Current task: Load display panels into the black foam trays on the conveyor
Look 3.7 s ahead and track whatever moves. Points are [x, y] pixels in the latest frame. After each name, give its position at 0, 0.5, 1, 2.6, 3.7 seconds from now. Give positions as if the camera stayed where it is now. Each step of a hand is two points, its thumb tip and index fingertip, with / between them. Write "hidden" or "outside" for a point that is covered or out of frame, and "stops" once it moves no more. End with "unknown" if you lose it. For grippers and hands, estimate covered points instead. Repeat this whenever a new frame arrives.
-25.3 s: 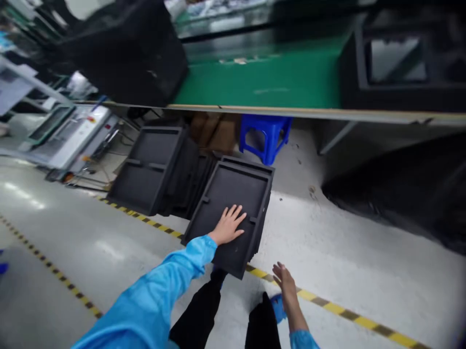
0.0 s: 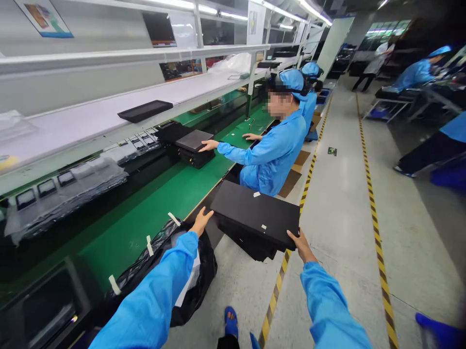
flat black foam tray with white stickers: [255, 213] [252, 211] [220, 244] hidden hidden
right hand: [286, 231]/[292, 226] [283, 241]/[291, 240] outside outside outside

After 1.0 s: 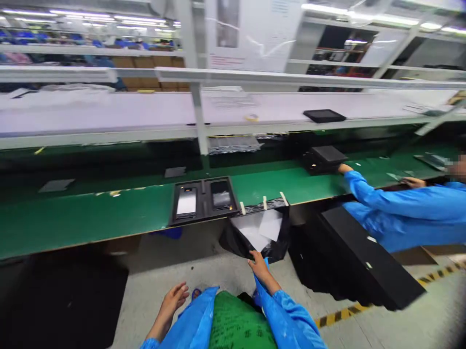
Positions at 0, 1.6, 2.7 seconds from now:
glossy dark display panel: [175, 172] [171, 158] [171, 192]
left hand: [188, 284]/[186, 284] [142, 222]/[143, 224] [171, 203]/[175, 200]
right hand: [249, 261]/[248, 252] [190, 164]/[194, 164] [193, 198]/[198, 194]

